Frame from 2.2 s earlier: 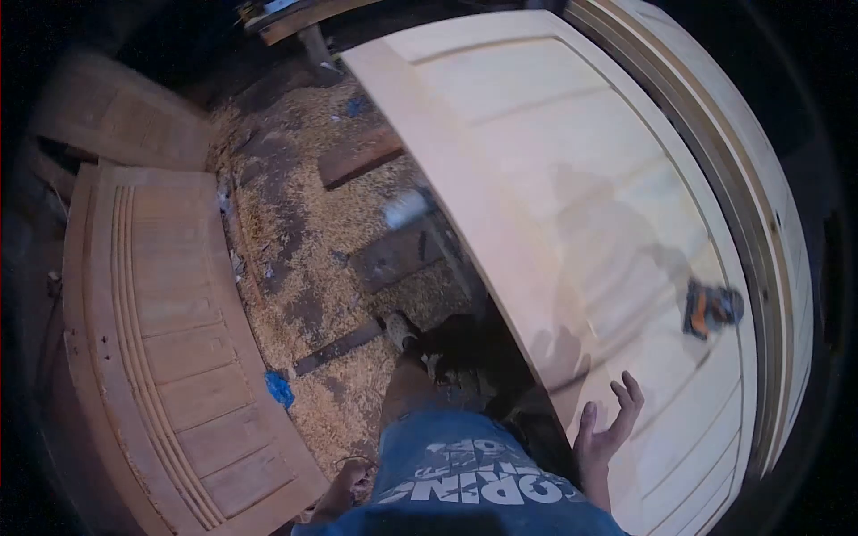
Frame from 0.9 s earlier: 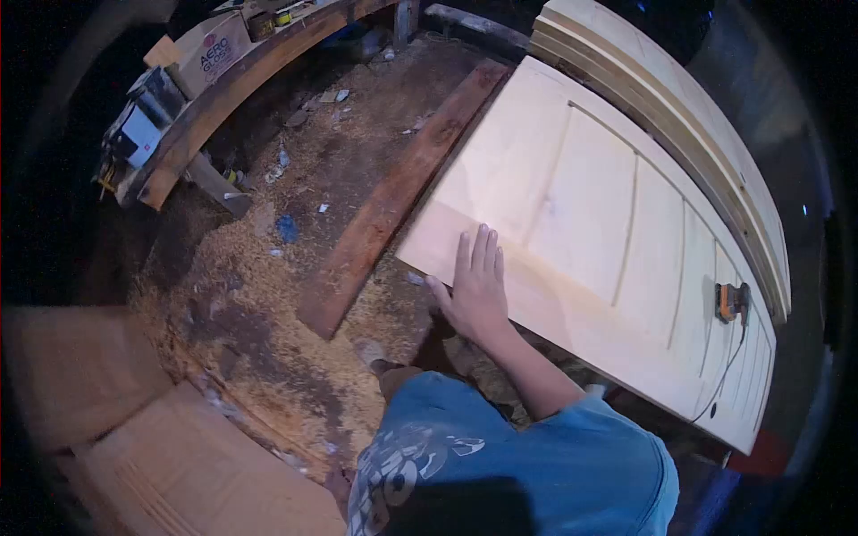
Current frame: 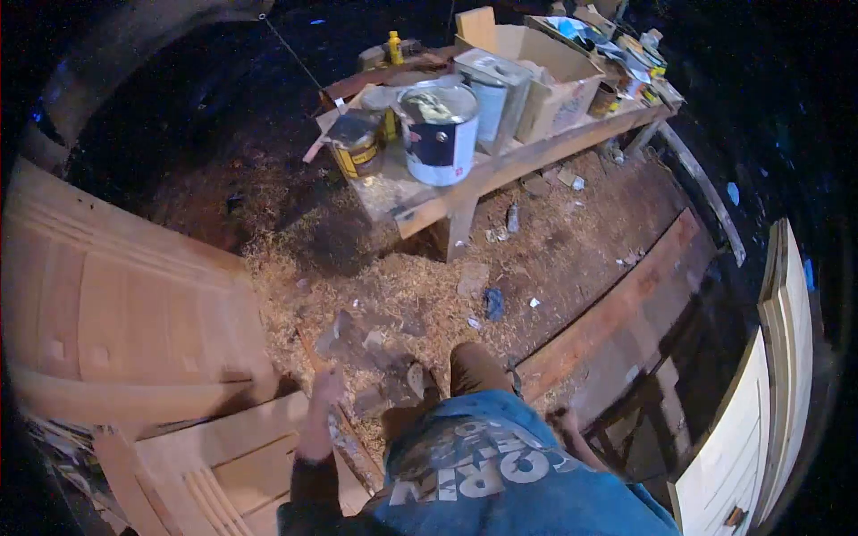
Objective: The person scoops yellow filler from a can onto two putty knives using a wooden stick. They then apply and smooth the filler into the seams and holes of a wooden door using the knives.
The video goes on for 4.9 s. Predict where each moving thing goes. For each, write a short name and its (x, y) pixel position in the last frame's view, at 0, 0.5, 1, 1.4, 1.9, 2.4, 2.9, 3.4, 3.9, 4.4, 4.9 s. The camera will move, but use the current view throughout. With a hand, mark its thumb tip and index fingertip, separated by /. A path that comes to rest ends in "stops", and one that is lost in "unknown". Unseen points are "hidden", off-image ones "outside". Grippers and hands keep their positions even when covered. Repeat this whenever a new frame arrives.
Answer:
dark bluish steel putty knife: (351, 129) (351, 129) (348, 127) (311, 120) (322, 98) (386, 198) (368, 191) (339, 149) (366, 136) (371, 148) (379, 164)
gray rust-stained putty knife: hidden (358, 110) (360, 103) (344, 90) (339, 74) (422, 155) (399, 159) (391, 132) (340, 124) (346, 128) (357, 151)
small round metal can lid: hidden hidden hidden (329, 86) (329, 86) (347, 108) (352, 120) stops
left hand: (341, 371)/(341, 377) (331, 146)/(328, 161) (330, 134)/(329, 138) (293, 121)/(297, 123) (304, 101)/(312, 94) (344, 120)/(353, 96) (345, 133)/(360, 102) (330, 134)/(333, 138) (335, 120)/(337, 127) (336, 130)/(357, 98) (335, 127)/(357, 94)
right hand: (550, 416)/(551, 416) (439, 250)/(440, 249) (374, 127)/(385, 146) (366, 109)/(374, 113) (335, 104)/(360, 108) (393, 186)/(433, 215) (385, 186)/(399, 194) (396, 174)/(411, 178) (341, 157)/(363, 163) (345, 160)/(359, 164) (351, 181)/(364, 186)

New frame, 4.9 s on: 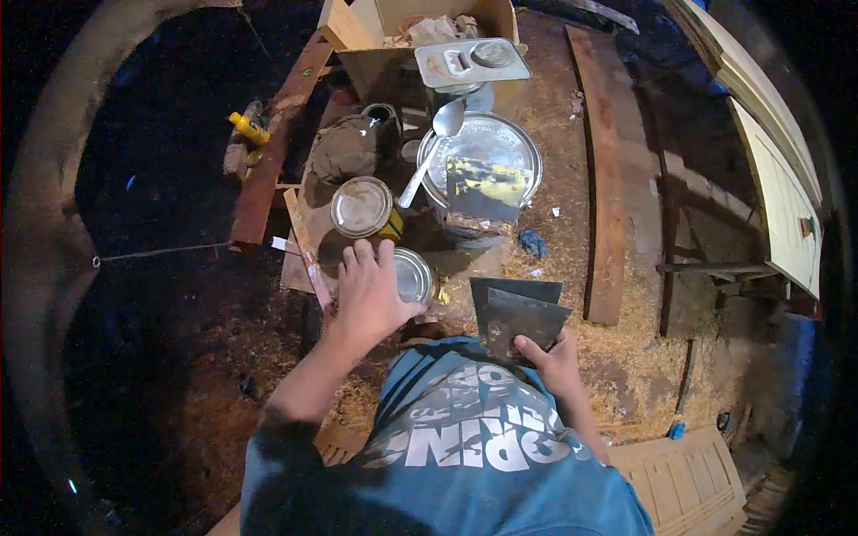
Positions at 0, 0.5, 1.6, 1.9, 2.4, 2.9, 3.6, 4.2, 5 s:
dark bluish steel putty knife: (507, 293) (510, 295) (488, 285) (485, 289) (481, 301) (487, 299) (458, 294) (463, 297) (428, 295)
gray rust-stained putty knife: (523, 324) (526, 326) (504, 316) (505, 318) (502, 330) (505, 330) (483, 322) (488, 325) (455, 314)
long wooden stick: (307, 249) (307, 249) (294, 268) (296, 276) (285, 293) (298, 305) (350, 350) (358, 333) (355, 340)
small round metal can lid: (404, 277) (406, 281) (360, 207) stops
left hand: (416, 308)/(386, 246) (398, 316)/(423, 257) (295, 274)/(289, 269) (250, 320)/(251, 301) (314, 285)/(313, 286) (282, 305)/(283, 299) (340, 376)/(329, 366) (345, 376)/(338, 356) (341, 371)/(350, 360)
right hand: (518, 341)/(524, 328) (520, 341)/(524, 328) (505, 332)/(509, 314) (502, 333)/(504, 318) (500, 345)/(503, 329) (503, 345)/(506, 326) (485, 324)/(483, 316) (489, 327)/(490, 320) (462, 321)/(456, 302)

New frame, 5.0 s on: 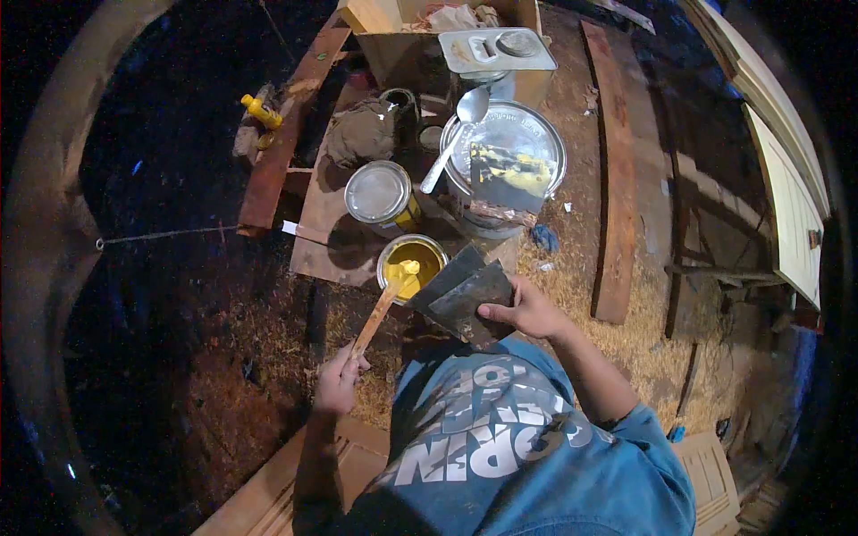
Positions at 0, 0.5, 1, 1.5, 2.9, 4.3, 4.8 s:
dark bluish steel putty knife: (446, 285) (432, 295) (417, 287) (437, 293) (432, 294) (452, 318) (442, 329)
gray rust-stained putty knife: (473, 306) (469, 308) (454, 303) (468, 313) (473, 313) (489, 327) (484, 331)
long wooden stick: (369, 330) (361, 325) (359, 325) (352, 311) (354, 331) (337, 347) (369, 354)
left hand: (353, 360)/(362, 349) (338, 355)/(344, 329) (343, 358)/(339, 329) (335, 355)/(328, 327) (334, 365)/(342, 343) (306, 364)/(306, 345) (333, 371)/(351, 360)
right hand: (481, 313)/(474, 294) (475, 314)/(460, 288) (457, 310)/(449, 283) (475, 318)/(471, 292) (480, 317)/(463, 286) (500, 335)/(472, 293) (494, 340)/(463, 301)

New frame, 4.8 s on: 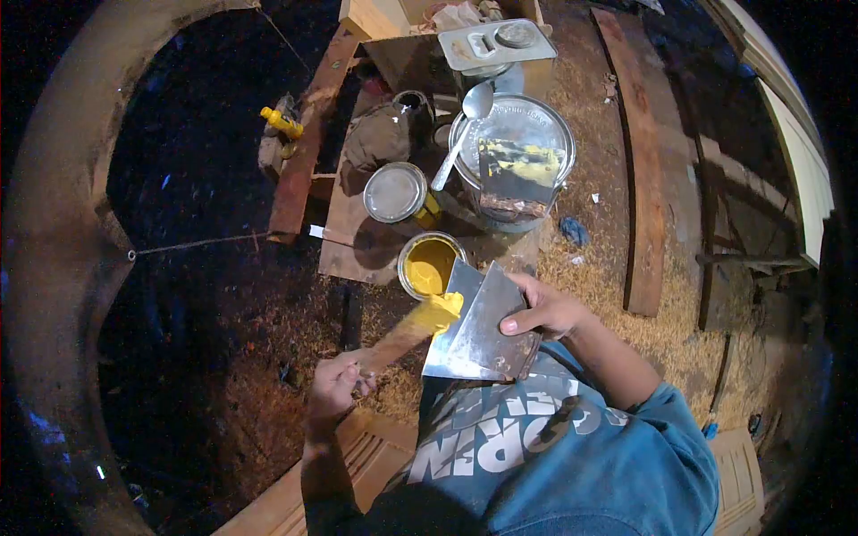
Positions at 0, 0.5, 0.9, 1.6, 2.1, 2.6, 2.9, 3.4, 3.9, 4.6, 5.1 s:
dark bluish steel putty knife: (454, 322) (477, 310) (463, 310) (482, 312) (457, 325) (484, 305) (474, 334) (477, 346) (476, 351) (455, 332) (470, 318)
gray rust-stained putty knife: (496, 323) (521, 315) (505, 321) (525, 317) (496, 327) (525, 311) (514, 327) (517, 337) (518, 341) (495, 329) (514, 315)
long wooden stick: (389, 348) (363, 339) (378, 336) (376, 336) (388, 326) (370, 333) (368, 341) (362, 342) (360, 340) (272, 329) (326, 313)
left hand: (353, 365)/(372, 354) (331, 363)/(345, 350) (348, 362)/(358, 341) (346, 360)/(355, 340) (369, 350)/(379, 339) (344, 357)/(350, 339) (335, 353)/(340, 339) (327, 342)/(335, 330) (325, 339)/(334, 325) (260, 343)/(293, 317) (285, 340)/(294, 317)
right hand: (505, 331)/(476, 294) (529, 325)/(502, 282) (515, 330)/(491, 289) (534, 326)/(503, 282) (506, 336)/(477, 299) (534, 318)/(506, 280) (523, 337)/(493, 301) (526, 350)/(492, 313) (525, 353)/(495, 320) (503, 345)/(477, 310) (522, 328)/(495, 288)

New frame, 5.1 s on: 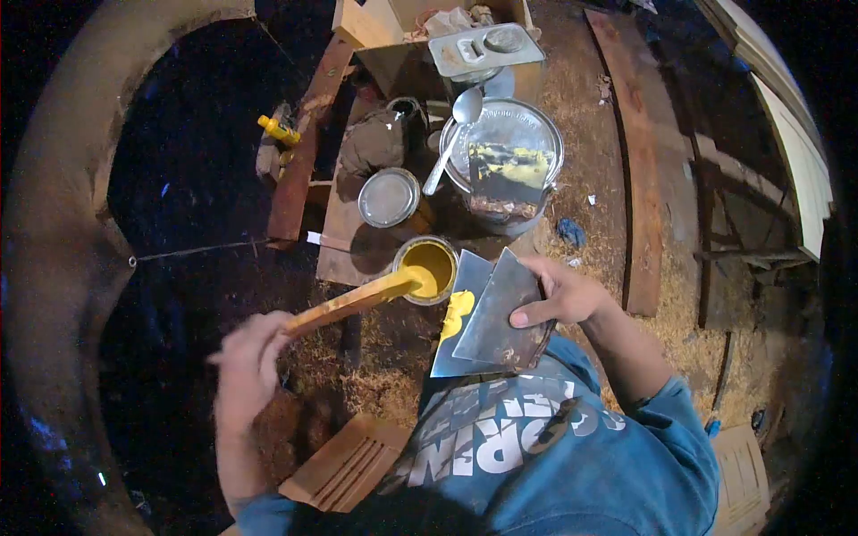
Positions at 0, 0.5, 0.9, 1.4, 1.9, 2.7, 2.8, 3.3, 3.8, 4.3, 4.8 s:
dark bluish steel putty knife: (461, 318) (440, 328) (453, 312) (452, 328) (529, 301) (586, 277) (584, 271) (596, 282) (598, 301) (607, 309) (737, 338)
gray rust-stained putty knife: (504, 314) (485, 318) (496, 309) (497, 319) (561, 315) (601, 308) (598, 303) (607, 315) (605, 333) (605, 345) (721, 363)
long wooden stick: (322, 315) (380, 335) (352, 318) (389, 329) (361, 250) (378, 169) (391, 202) (431, 236) (432, 228) (391, 253) hidden
small round metal can lid: (389, 197) (389, 197) (389, 197) (389, 197) (389, 197) (388, 202) (397, 244) (429, 265) (421, 265) (422, 264) hidden
left hand: (283, 341)/(291, 319) (351, 348)/(359, 331) (341, 353)/(341, 326) (357, 347)/(374, 323) (394, 294)/(374, 285) (412, 228)/(391, 204) (423, 264)/(397, 231) (458, 289)/(427, 251) (459, 284)/(430, 256) (396, 227)/(372, 222) (630, 194)/(606, 177)
right hand: (512, 327)/(485, 288) (493, 329)/(461, 289) (505, 320)/(473, 280) (508, 333)/(475, 293) (572, 319)/(554, 280) (608, 313)/(615, 289) (603, 306)/(610, 284) (610, 320)/(615, 297) (608, 336)/(613, 317) (611, 350)/(623, 332) (726, 370)/(726, 358)

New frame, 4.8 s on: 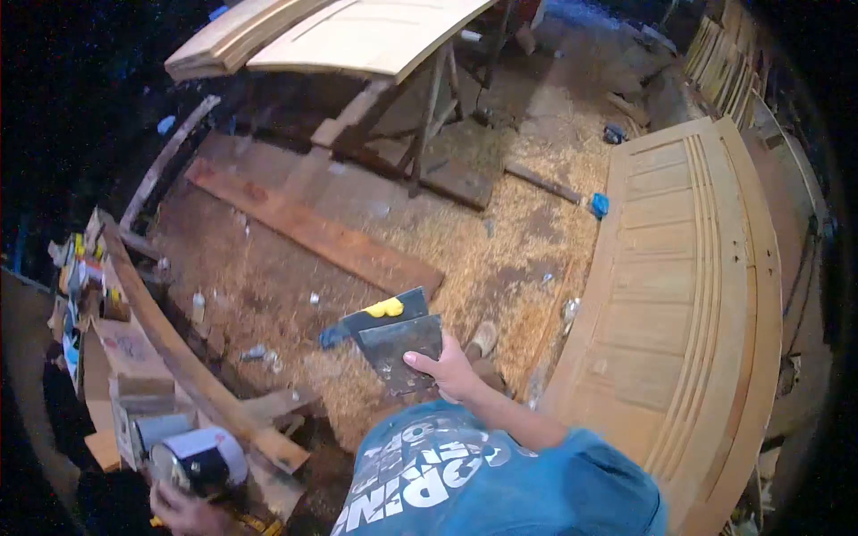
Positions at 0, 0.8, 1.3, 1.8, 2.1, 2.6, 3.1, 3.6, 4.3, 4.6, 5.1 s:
dark bluish steel putty knife: (385, 316) (604, 88) (606, 68) (589, 16) (568, 10) outside outside stops
gray rust-stained putty knife: (402, 352) (552, 96) (566, 44) (555, 7) outside outside outside outside stops
left hand: (169, 482)/(165, 482) (545, 96)/(544, 96) (565, 42)/(564, 44) (555, 5)/(551, 8) outside outside outside outside outside stops
right hand: (408, 355)/(411, 329) (605, 92)/(609, 92) (607, 70)/(609, 70) (594, 16)/(591, 17) (573, 9)/(571, 11) outside outside outside stops

